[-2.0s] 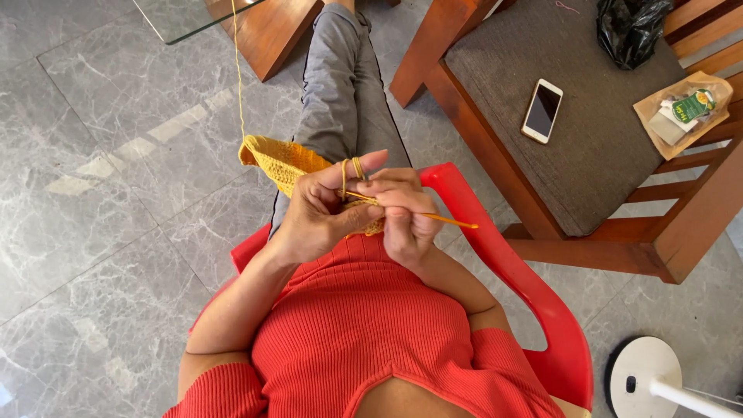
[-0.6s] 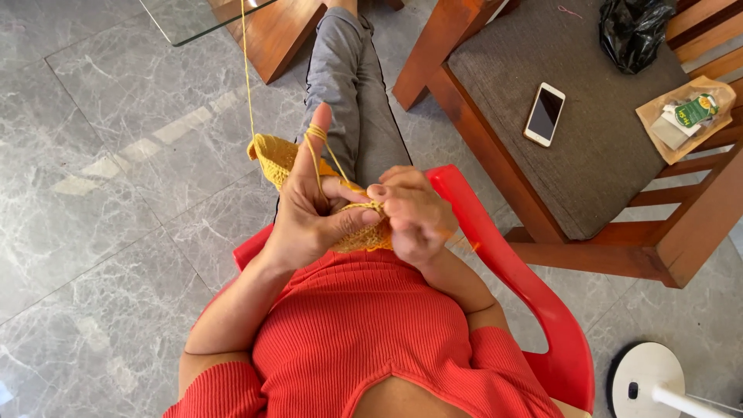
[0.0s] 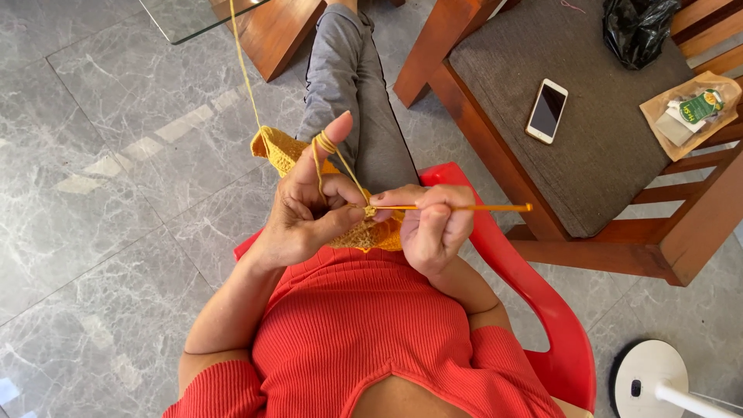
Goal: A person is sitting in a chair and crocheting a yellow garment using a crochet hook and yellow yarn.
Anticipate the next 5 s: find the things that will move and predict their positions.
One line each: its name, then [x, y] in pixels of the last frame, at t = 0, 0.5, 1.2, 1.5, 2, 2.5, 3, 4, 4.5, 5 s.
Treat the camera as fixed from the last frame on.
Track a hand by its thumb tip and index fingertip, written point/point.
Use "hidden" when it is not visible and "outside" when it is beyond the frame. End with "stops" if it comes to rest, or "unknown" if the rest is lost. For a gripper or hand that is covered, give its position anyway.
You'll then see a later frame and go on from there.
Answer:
orange crochet hook: [447, 208] [445, 193] [398, 212] [419, 221] [434, 233] [431, 240] [445, 234] [433, 246] [432, 246] [437, 224]
yellow crocheted garment with yarn: [331, 195] [330, 194] [317, 191] [328, 196] [335, 214] [335, 215] [330, 199] [333, 220] [335, 218] [342, 210]
left hand: [361, 209]/[341, 119] [370, 211]/[343, 122] [383, 212]/[330, 116] [372, 215]/[327, 116] [349, 219]/[349, 129] [351, 209]/[339, 119] [367, 211]/[335, 121] [356, 223]/[363, 136] [350, 210]/[350, 131] [367, 211]/[325, 119]
right hand: [441, 207]/[425, 200] [454, 195]/[427, 195] [379, 221]/[372, 203] [407, 229]/[391, 210] [434, 239]/[411, 222] [426, 249]/[413, 230] [441, 241]/[424, 221] [423, 257]/[409, 239] [419, 255]/[406, 237] [429, 233]/[412, 213]

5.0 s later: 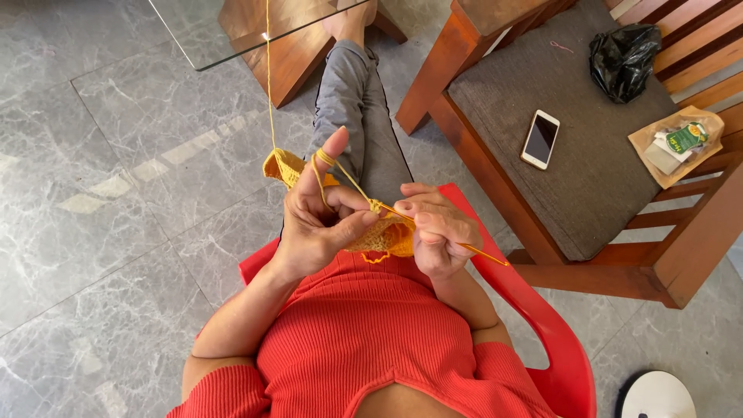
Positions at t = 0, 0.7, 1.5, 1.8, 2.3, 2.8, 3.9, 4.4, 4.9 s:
orange crochet hook: [439, 233] [438, 237] [415, 227] [440, 200] [444, 205] [400, 242] [409, 216] [412, 227] [418, 217]
yellow crocheted garment with yarn: [351, 218] [347, 219] [325, 198] [339, 204] [337, 205] [326, 207] [309, 196] [322, 202] [330, 208]
left hand: [374, 220]/[338, 135] [362, 214]/[341, 131] [392, 219]/[365, 140] [380, 222]/[366, 150] [375, 223]/[380, 174] [372, 205]/[360, 146] [387, 226]/[378, 167] [376, 204]/[321, 129] [373, 218]/[328, 130]
right hand: [432, 241]/[415, 224] [436, 243]/[417, 230] [392, 215]/[397, 209] [449, 203]/[425, 197] [440, 207]/[422, 203] [375, 232]/[374, 216] [401, 212]/[387, 206] [394, 216]/[387, 203] [412, 215]/[402, 209]

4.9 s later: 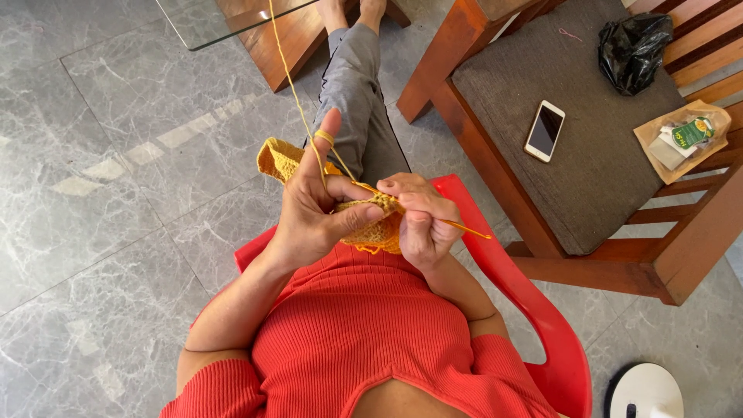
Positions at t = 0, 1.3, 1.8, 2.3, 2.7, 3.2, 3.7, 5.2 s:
orange crochet hook: [421, 211] [404, 214] [442, 221] [439, 207] [455, 192] [469, 210] [449, 208] [450, 221]
yellow crocheted garment with yarn: [331, 200] [310, 179] [342, 209] [314, 184] [332, 190] [355, 210] [344, 202] [329, 193]
left hand: [375, 211]/[330, 117] [386, 217]/[360, 132] [360, 214]/[368, 151] [389, 220]/[388, 168] [390, 243]/[401, 191] [369, 198]/[358, 208] [359, 180]/[336, 118] [380, 219]/[380, 159]
right hand: [415, 209]/[405, 202] [396, 222]/[387, 205] [445, 223]/[424, 214] [439, 206]/[416, 202] [465, 190]/[443, 190] [485, 209]/[460, 212] [456, 205]/[435, 209] [440, 222]/[418, 211]

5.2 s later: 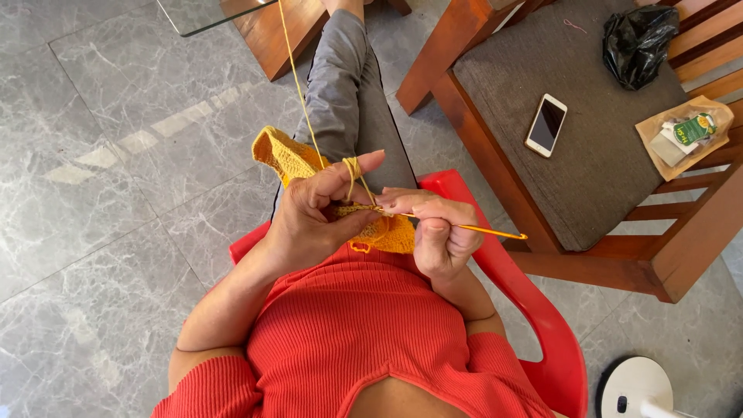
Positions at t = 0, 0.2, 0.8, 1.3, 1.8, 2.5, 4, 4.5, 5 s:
orange crochet hook: [450, 223] [444, 230] [392, 227] [414, 243] [432, 234] [435, 218] [432, 224] [411, 225] [399, 220]
yellow crocheted garment with yarn: [325, 192] [326, 191] [301, 173] [324, 194] [338, 201] [335, 193] [333, 196] [314, 188] [303, 173]
left hand: [378, 219]/[379, 157] [376, 213]/[380, 160] [386, 217]/[372, 138] [375, 210]/[357, 130] [376, 209]/[366, 140] [368, 219]/[371, 167] [378, 214]/[374, 144] [381, 228]/[383, 163] [383, 200]/[371, 146]
right hand: [440, 224]/[418, 211] [422, 225]/[407, 209] [379, 226]/[378, 220] [392, 239]/[392, 222] [431, 240]/[417, 220] [433, 218]/[415, 208] [413, 225]/[405, 216] [389, 225]/[382, 215] [382, 210]/[382, 203]

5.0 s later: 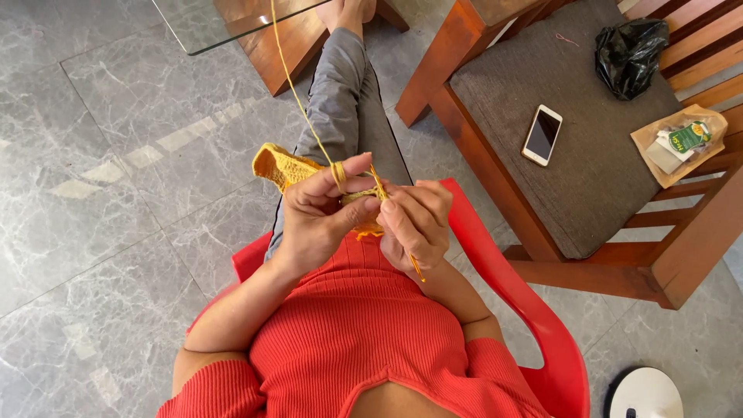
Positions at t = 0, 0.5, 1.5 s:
orange crochet hook: [397, 224] [420, 221] [438, 219]
yellow crocheted garment with yarn: [304, 180] [331, 197] [339, 206]
left hand: [381, 205]/[370, 153] [376, 224]/[371, 166] [360, 203]/[352, 203]
right hand: [380, 214]/[381, 207] [417, 226]/[402, 212] [431, 219]/[424, 209]

